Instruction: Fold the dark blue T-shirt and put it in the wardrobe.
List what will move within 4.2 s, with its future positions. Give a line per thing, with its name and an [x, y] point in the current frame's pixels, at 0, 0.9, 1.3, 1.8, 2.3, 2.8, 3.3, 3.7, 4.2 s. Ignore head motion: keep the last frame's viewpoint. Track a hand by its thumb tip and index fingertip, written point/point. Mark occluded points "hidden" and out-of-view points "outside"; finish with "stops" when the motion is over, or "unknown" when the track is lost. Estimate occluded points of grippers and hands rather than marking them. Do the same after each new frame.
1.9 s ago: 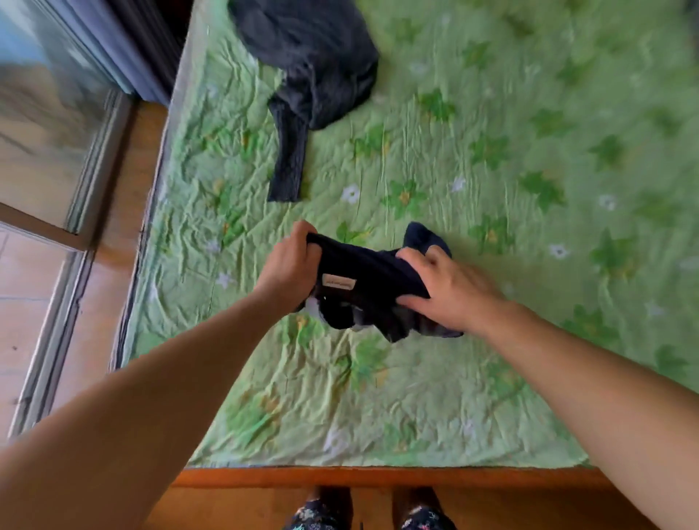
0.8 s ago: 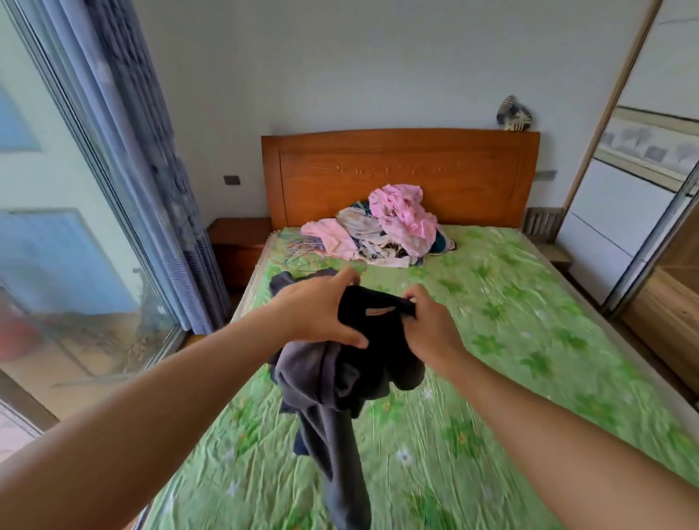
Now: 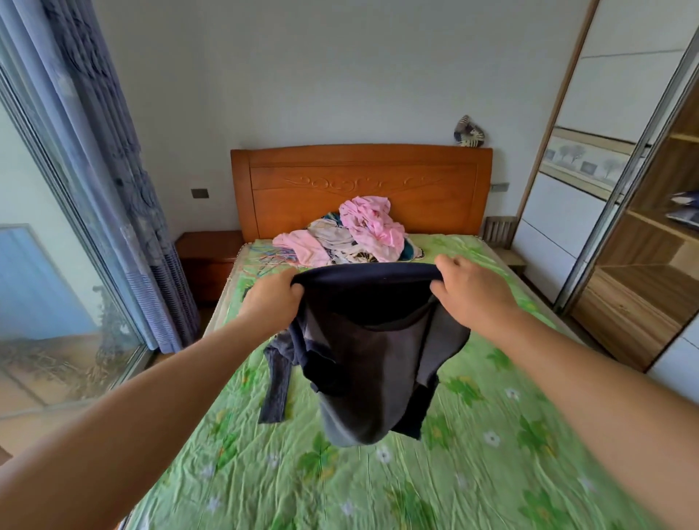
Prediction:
dark blue and grey sleeveless T-shirt: [369, 344] [383, 415] [456, 439] [653, 494] [625, 502] [541, 427] [537, 367] [545, 370] [519, 368]
left hand: [293, 284]/[295, 287] [318, 342]/[343, 314] [373, 351]/[381, 334] [472, 337]/[500, 335] [517, 395]/[501, 324] [436, 307]/[439, 306] [462, 289]/[458, 293] [466, 290]/[452, 290] [443, 283]/[436, 287]
right hand: [432, 277]/[444, 272] [482, 324]/[503, 332] [558, 327]/[578, 353] outside outside [626, 296]/[626, 315] [618, 286]/[624, 302] [607, 289]/[613, 293] [570, 277]/[565, 285]

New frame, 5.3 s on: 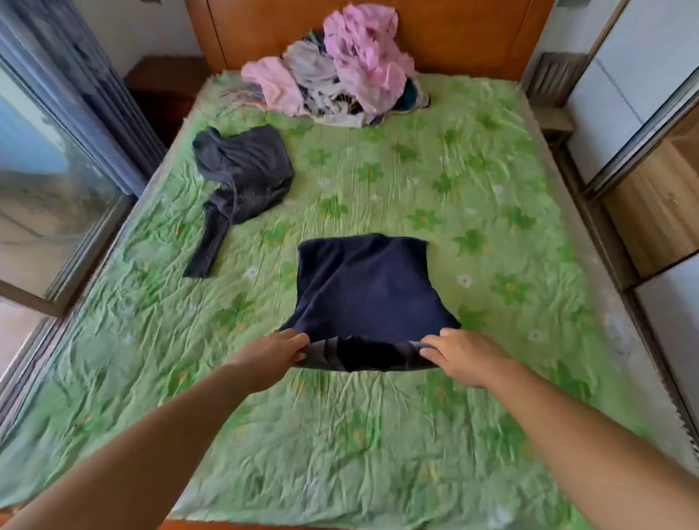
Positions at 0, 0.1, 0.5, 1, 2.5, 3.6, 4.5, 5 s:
dark blue and grey sleeveless T-shirt: [366, 301] [366, 320] [367, 346] [363, 358] [366, 330] [366, 349] [366, 320] [367, 323]
left hand: [304, 348]/[300, 350] [305, 389]/[305, 390] [296, 467]/[309, 465] [329, 471]/[334, 440] [302, 260]/[307, 253] [342, 454]/[342, 423] [311, 316]/[309, 305] [318, 385]/[322, 376]
right hand: [421, 344]/[425, 344] [414, 383]/[417, 383] [437, 473]/[415, 466] [391, 474]/[387, 446] [432, 262]/[421, 262] [386, 461]/[388, 426] [414, 330]/[424, 316] [412, 392]/[404, 387]

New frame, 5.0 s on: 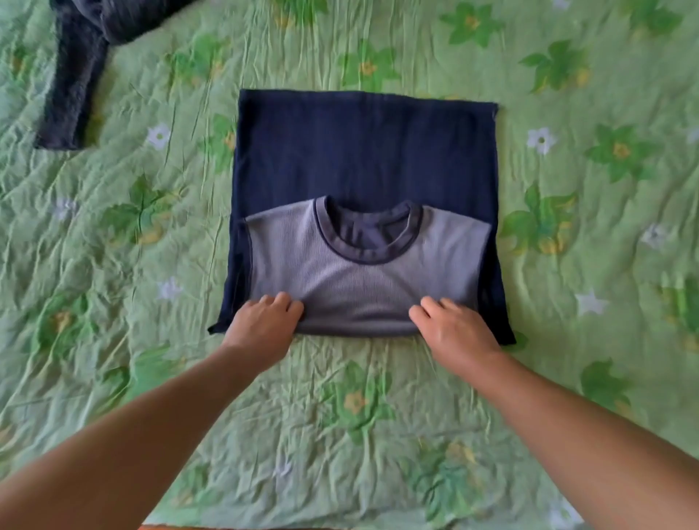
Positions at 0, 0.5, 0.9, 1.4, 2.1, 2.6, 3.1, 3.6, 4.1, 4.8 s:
dark blue and grey sleeveless T-shirt: [366, 224] [365, 300] [364, 306] [366, 275] [365, 268] [366, 266] [360, 268] [352, 301] [327, 293] [423, 262]
left hand: [286, 328]/[293, 313] [296, 359]/[281, 328] [272, 297]/[269, 298] [262, 183]/[262, 184] [331, 235]/[325, 198] [310, 334]/[307, 295] [276, 335]/[257, 295] [236, 324]/[213, 293] [238, 320]/[231, 310] [481, 325]/[468, 314]
right hand: [441, 335]/[429, 328] [424, 356]/[434, 347] [464, 303]/[462, 299] [474, 190]/[467, 189] [389, 243]/[401, 203] [409, 337]/[415, 293] [433, 329]/[453, 288] [316, 264]/[287, 239] [228, 198]/[245, 193] [461, 187]/[439, 177]

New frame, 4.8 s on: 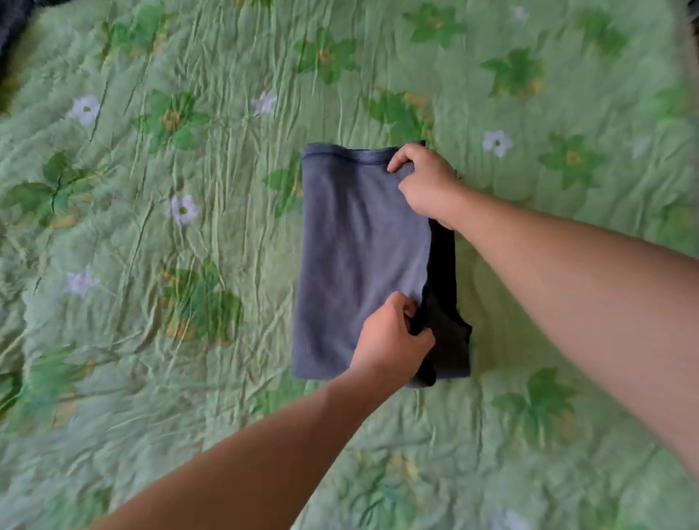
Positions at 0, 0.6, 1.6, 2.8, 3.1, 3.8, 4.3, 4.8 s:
dark blue and grey sleeveless T-shirt: [369, 260] [383, 263] [391, 266] [345, 253] [340, 255] [341, 241] [349, 265] outside
left hand: [426, 329]/[413, 317] [455, 328]/[444, 314] [336, 353]/[328, 346] [275, 239]/[243, 198] [238, 235]/[234, 222] [236, 254]/[243, 225] [229, 276]/[227, 219] [70, 488]/[161, 171]
right hand: [412, 182]/[389, 171] [440, 195]/[421, 177] [386, 180]/[401, 178] [371, 208]/[384, 172] [416, 203]/[424, 187] [407, 196]/[414, 190] [440, 238]/[451, 172] outside

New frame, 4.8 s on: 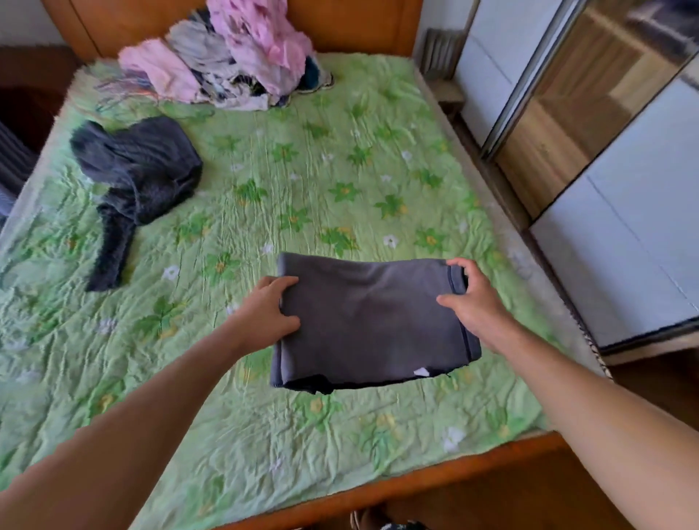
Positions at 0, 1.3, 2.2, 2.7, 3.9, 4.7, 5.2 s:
dark blue and grey sleeveless T-shirt: [374, 322] outside outside outside outside outside outside
left hand: [295, 321]/[294, 276] outside outside outside outside outside outside
right hand: [436, 298]/[445, 266] outside outside outside outside outside outside

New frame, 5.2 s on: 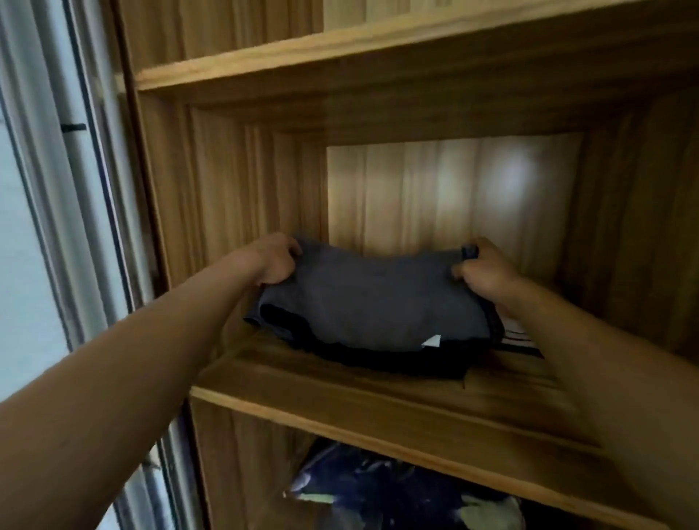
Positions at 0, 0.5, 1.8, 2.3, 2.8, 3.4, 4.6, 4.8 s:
dark blue and grey sleeveless T-shirt: [374, 308] [346, 250] [343, 264] [285, 292] [285, 292] [285, 292] hidden hidden
left hand: [287, 263]/[301, 256] [322, 247]/[321, 241] [353, 274]/[352, 273] [381, 289]/[377, 285] [441, 335]/[438, 317] outside unknown
right hand: [454, 274]/[459, 258] [426, 264]/[441, 242] [388, 282]/[397, 275] [434, 300]/[445, 305] [534, 367]/[559, 369] unknown

